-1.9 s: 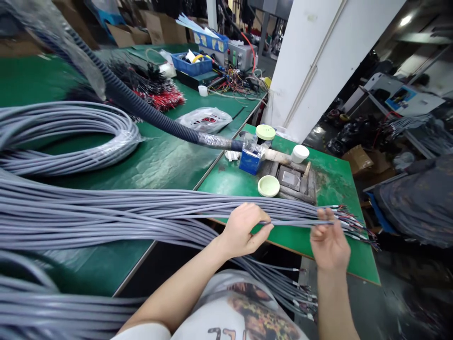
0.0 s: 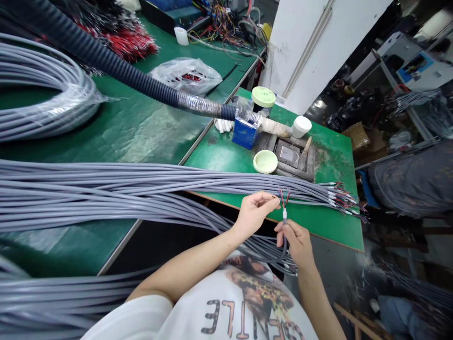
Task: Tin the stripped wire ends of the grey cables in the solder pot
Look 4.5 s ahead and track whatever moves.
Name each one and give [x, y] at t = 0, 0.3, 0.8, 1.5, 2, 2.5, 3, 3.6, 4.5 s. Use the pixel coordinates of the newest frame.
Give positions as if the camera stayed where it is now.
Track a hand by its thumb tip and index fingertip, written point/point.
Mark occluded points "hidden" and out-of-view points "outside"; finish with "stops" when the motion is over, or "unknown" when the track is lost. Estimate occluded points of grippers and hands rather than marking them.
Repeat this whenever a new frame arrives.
left hand: [281, 201]/[277, 204] [278, 203]/[275, 206] [278, 198]/[276, 201] [278, 198]/[276, 200] [278, 203]/[277, 205] [275, 196]/[272, 201] [276, 203]/[273, 206] [279, 201]/[277, 200] [291, 215]/[283, 218]
right hand: [284, 225]/[277, 232] [284, 224]/[276, 231] [283, 227]/[275, 235] [283, 226]/[275, 235] [282, 225]/[275, 234] [282, 227]/[275, 236] [285, 224]/[278, 233] [276, 226]/[270, 235] [295, 217]/[291, 212]

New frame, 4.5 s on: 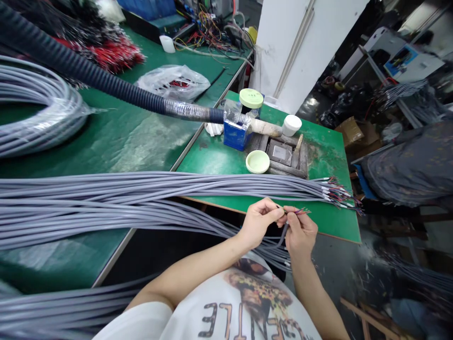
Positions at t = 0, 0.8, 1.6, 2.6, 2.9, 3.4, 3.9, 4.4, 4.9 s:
grey cable with stripped wire ends: [282, 236] [281, 224] [292, 207] [299, 199] [300, 198] [292, 202] [294, 201] [300, 200] [300, 199]
left hand: [283, 211]/[276, 215] [272, 196]/[271, 199] [267, 203]/[270, 202] [267, 200]/[269, 200] stops
right hand: [288, 213]/[284, 209] [276, 182]/[275, 187] [259, 159]/[262, 162] [285, 149]/[287, 151] [284, 148]/[286, 150] [261, 157]/[265, 160] [267, 153]/[271, 156] [285, 149]/[289, 151] [286, 149]/[289, 152]

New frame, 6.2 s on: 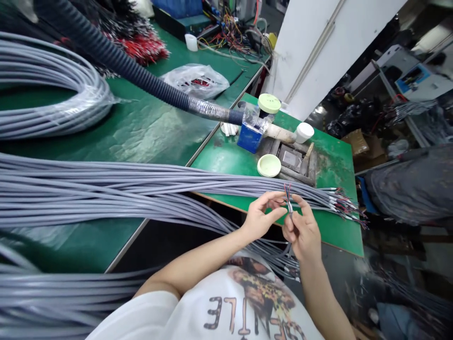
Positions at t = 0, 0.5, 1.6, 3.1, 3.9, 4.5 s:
grey cable with stripped wire ends: [290, 241] [288, 242] [272, 251] [279, 237] [325, 216] [313, 201]
left hand: [287, 211]/[288, 200] [293, 224]/[292, 224] [274, 223]/[279, 225] [277, 211]/[279, 210] [278, 320]/[293, 309] [287, 240]/[287, 237]
right hand: [293, 211]/[293, 198] [292, 208]/[290, 210] [278, 206]/[278, 212] [297, 204]/[291, 200] [303, 160]/[298, 156] [286, 156]/[281, 155]

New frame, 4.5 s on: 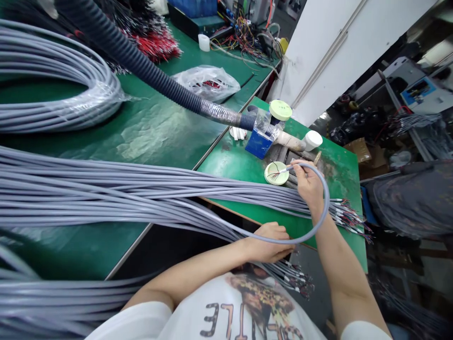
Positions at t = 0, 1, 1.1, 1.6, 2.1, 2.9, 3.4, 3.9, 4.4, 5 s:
grey cable with stripped wire ends: [323, 215] [323, 215] [322, 215] [342, 213] [321, 197] [346, 222] [302, 255] [298, 259] [306, 247] [316, 229]
left hand: [292, 253]/[292, 249] [293, 252]/[291, 249] [292, 252]/[291, 249] [292, 253]/[293, 249] [292, 252]/[293, 249] [297, 278]/[305, 283] [296, 222]/[300, 223] [296, 239]/[301, 246] [291, 228]/[293, 218] [294, 232]/[294, 228]
right hand: [297, 166]/[291, 165] [299, 167]/[293, 165] [297, 167]/[291, 165] [320, 162]/[313, 160] [324, 159]/[320, 157] [338, 174]/[331, 168] [304, 247]/[297, 240] [295, 249]/[284, 252] [302, 229]/[295, 238] [294, 184]/[298, 196]

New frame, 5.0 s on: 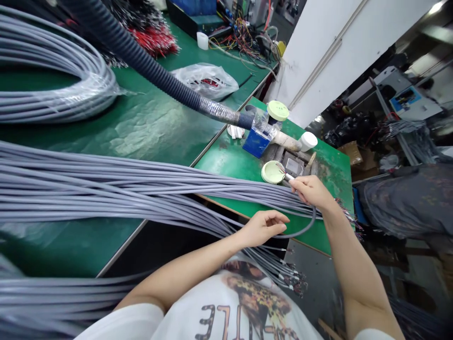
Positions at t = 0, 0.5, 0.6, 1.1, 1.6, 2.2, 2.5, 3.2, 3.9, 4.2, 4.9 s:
grey cable with stripped wire ends: [310, 225] [305, 218] [306, 217] [314, 214] [313, 213] [315, 224] [303, 232] [290, 246] [293, 251] [294, 252] [304, 269]
left hand: [290, 228]/[289, 224] [289, 227]/[289, 224] [288, 226]/[288, 224] [287, 225]/[288, 223] [287, 224]/[288, 223] [287, 225]/[288, 224] [290, 224]/[296, 218] [287, 220]/[289, 231] [291, 227]/[292, 236] [293, 229]/[293, 238] [286, 218]/[291, 221]
right hand: [290, 182]/[294, 194] [280, 177]/[286, 188] [283, 177]/[288, 188] [306, 174]/[308, 184] [304, 174]/[306, 183] [318, 188]/[316, 200] [302, 220]/[295, 231] [283, 240]/[279, 250] [286, 245]/[280, 255] [288, 246]/[281, 257] [306, 258]/[296, 265]

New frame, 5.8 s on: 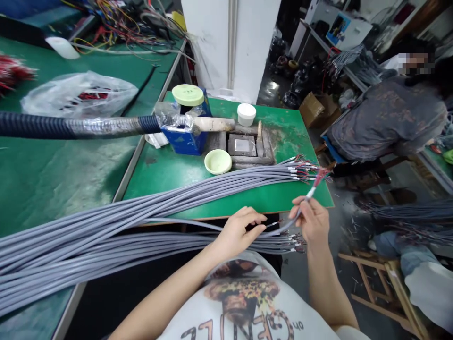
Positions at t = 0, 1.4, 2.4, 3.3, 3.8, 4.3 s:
grey cable with stripped wire ends: [280, 230] [257, 259] [256, 263] [257, 266] [254, 266] [244, 238]
left hand: [265, 225]/[268, 221] [245, 200]/[244, 199] [248, 201]/[246, 202] [252, 216]/[254, 211] [248, 200]/[246, 203] [245, 198]/[245, 203]
right hand: [303, 201]/[295, 201] [261, 223]/[256, 233] [259, 222]/[257, 234] [264, 221]/[262, 233] [260, 222]/[257, 235] [245, 213]/[252, 195]

